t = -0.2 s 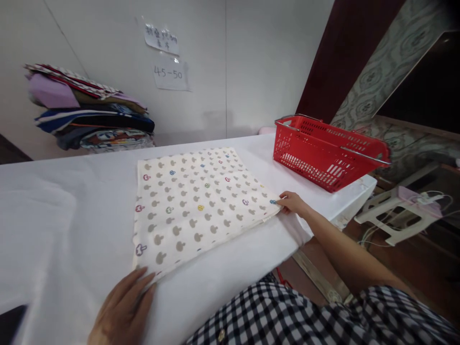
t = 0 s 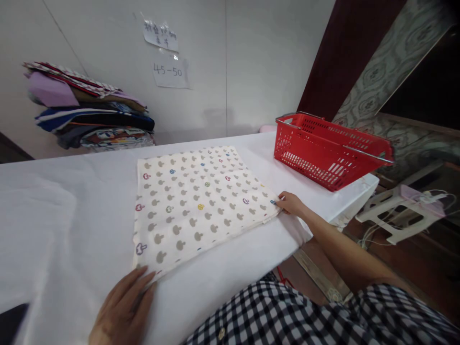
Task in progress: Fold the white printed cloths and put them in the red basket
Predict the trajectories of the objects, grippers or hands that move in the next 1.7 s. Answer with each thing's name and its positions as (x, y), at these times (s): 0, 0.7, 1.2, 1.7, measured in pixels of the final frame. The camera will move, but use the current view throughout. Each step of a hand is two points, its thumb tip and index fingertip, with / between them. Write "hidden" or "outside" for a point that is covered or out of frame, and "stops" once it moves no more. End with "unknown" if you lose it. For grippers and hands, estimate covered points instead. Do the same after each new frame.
white mushroom-print cloth: (198, 192) (200, 195) (201, 194) (207, 195)
left hand: (151, 290)/(153, 275) (188, 264)/(191, 251) (201, 253)/(204, 249) (170, 277)/(175, 272)
right hand: (275, 203)/(278, 201) (263, 221)/(257, 221) (266, 222)/(261, 224) (267, 226)/(264, 223)

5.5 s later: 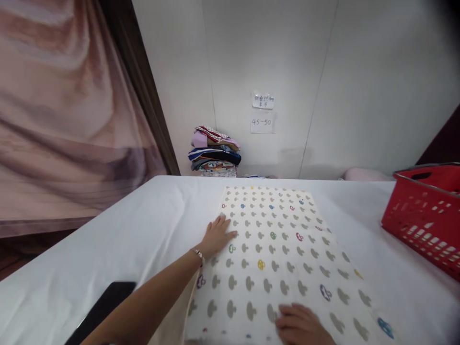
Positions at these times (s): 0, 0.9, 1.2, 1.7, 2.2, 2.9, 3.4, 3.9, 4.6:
white mushroom-print cloth: (273, 247) (279, 256) (277, 257) (273, 254) (266, 253) (265, 242) stops
left hand: (235, 231)/(231, 221) (206, 274)/(202, 259) (206, 276)/(205, 264) (210, 273)/(204, 278) (204, 271)/(198, 261) (222, 278)/(220, 258) (223, 280)/(221, 259) (222, 279)/(221, 259) (223, 284)/(221, 259)

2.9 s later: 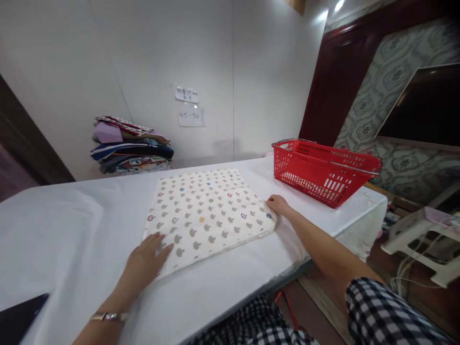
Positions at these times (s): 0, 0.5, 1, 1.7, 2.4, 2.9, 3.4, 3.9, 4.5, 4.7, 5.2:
right hand: (266, 203)/(267, 204) (264, 205)/(266, 206) (266, 205)/(268, 206) (266, 208)/(270, 211) (271, 212)/(277, 215) (272, 214)/(279, 216) (271, 216)/(278, 218) (273, 215)/(275, 214) (270, 217)/(275, 217) (270, 217)/(275, 215) (270, 214)/(274, 212)

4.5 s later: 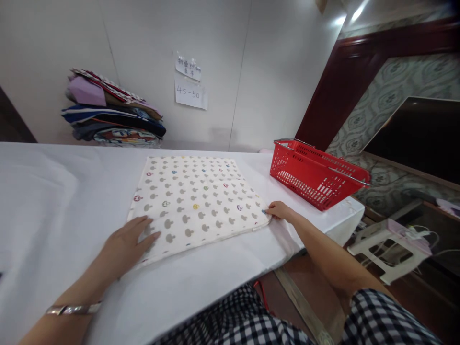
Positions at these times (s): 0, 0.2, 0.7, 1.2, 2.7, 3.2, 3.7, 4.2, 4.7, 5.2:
right hand: (263, 212)/(268, 213) (263, 212)/(268, 211) (264, 210)/(268, 208) (262, 209)/(264, 208) (259, 207)/(260, 207) (263, 207)/(266, 208) (266, 208)/(269, 209) (264, 211)/(268, 212) (262, 211)/(265, 211) (260, 197)/(259, 201)

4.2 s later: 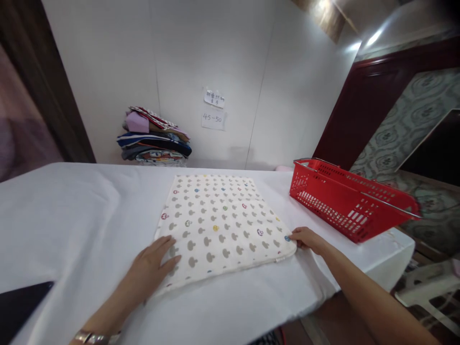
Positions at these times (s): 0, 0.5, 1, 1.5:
right hand: (286, 237)/(291, 238) (285, 236)/(287, 237) (282, 220)/(281, 224) (270, 208)/(270, 208)

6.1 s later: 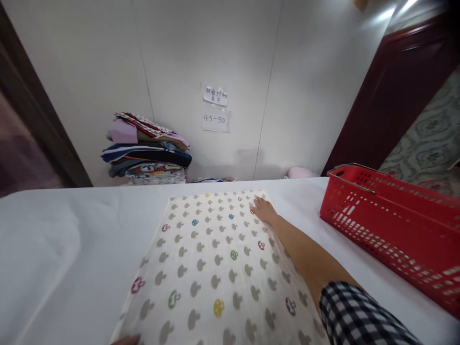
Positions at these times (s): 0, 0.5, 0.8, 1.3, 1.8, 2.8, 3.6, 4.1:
white mushroom-print cloth: (217, 263) (222, 270) (222, 275) (224, 273) (224, 280) (237, 299) (236, 307) (237, 317)
right hand: (252, 208)/(253, 202) (266, 242)/(267, 228) (268, 244)/(271, 229) (274, 255)/(277, 239) (296, 270)/(296, 250) (342, 321)/(332, 282) (349, 344)/(331, 290) outside/(347, 318)

